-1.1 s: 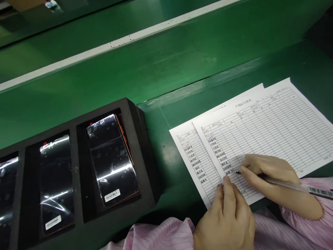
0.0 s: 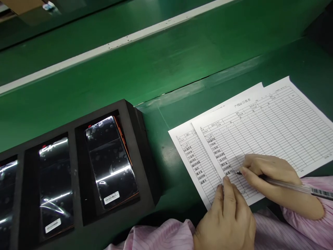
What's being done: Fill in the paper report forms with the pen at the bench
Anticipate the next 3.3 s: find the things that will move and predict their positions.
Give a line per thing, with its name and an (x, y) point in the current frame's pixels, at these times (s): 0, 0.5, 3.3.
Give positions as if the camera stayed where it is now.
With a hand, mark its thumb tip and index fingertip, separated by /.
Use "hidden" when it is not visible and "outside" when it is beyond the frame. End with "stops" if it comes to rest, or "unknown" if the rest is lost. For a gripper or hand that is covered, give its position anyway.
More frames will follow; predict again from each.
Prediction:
clear ballpoint pen with black grip: (284, 184) (285, 185) outside
right hand: (242, 165)/(262, 185) (242, 166)/(259, 185) outside/(322, 218)

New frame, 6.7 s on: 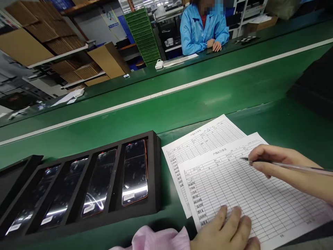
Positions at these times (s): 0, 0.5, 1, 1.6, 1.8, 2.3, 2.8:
clear ballpoint pen with black grip: (289, 166) (270, 147) (262, 153) (255, 156) (252, 155) (250, 154) (251, 149)
white paper report form: (252, 198) (246, 193) (241, 189) (240, 180) stops
right hand: (247, 161)/(251, 166) (227, 150)/(233, 155) (226, 154)/(233, 159) (227, 157)/(232, 164) (229, 153)/(231, 161) (228, 154)/(232, 159) (231, 146)/(235, 152)

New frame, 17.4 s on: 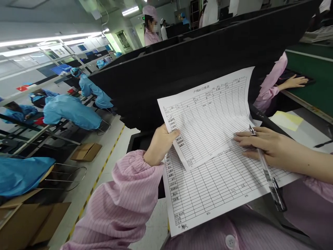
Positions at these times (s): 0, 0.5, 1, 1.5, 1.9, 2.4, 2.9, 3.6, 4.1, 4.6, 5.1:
clear ballpoint pen with black grip: (266, 169) (283, 136) (280, 120) (276, 141) (272, 148) (276, 149) (276, 152) (270, 156) (266, 159) (257, 164) (267, 156)
white paper report form: (209, 118) (208, 122) (219, 139) (212, 144) (212, 150) (212, 146) stops
left hand: (180, 129)/(183, 126) (178, 134)/(181, 132) (176, 138)/(177, 134) (173, 140)/(178, 135) (170, 145)/(174, 141) (228, 206)/(217, 173) (221, 187)/(219, 173) (219, 184)/(219, 174) (213, 181)/(215, 176) (212, 179)/(215, 177) (210, 179)/(216, 177)
right hand: (245, 147)/(235, 147) (274, 133)/(250, 126) (263, 118)/(258, 120) (233, 137)/(245, 151) (223, 153)/(230, 158) (223, 153)/(234, 159) (226, 150)/(241, 159) (223, 155)/(235, 161) (219, 159)/(237, 169) (217, 159)/(240, 170) (226, 156)/(245, 166)

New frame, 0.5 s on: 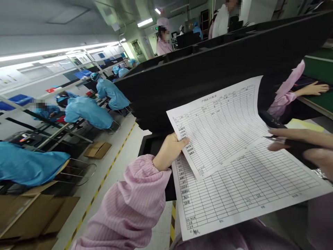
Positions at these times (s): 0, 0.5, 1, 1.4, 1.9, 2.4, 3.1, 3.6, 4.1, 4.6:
clear ballpoint pen with black grip: (304, 145) (301, 129) (297, 149) (292, 157) (297, 158) (297, 161) (290, 166) (286, 168) (274, 173) (287, 165)
white paper report form: (219, 126) (230, 145) (222, 149) (222, 155) (223, 151) stops
left hand: (189, 138)/(192, 136) (187, 141)/(188, 137) (184, 143)/(189, 139) (181, 148)/(184, 144) (244, 214)/(230, 179) (234, 194)/(232, 180) (232, 191)/(231, 181) (226, 187)/(228, 182) (225, 185)/(228, 183) (222, 184)/(229, 183)
right hand: (294, 142)/(266, 133) (282, 126)/(274, 127) (250, 143)/(261, 158) (237, 159)/(244, 165) (237, 159)/(249, 166) (241, 156)/(256, 166) (238, 161)/(249, 168) (232, 165)/(251, 176) (231, 165)/(256, 178) (239, 162)/(261, 174)

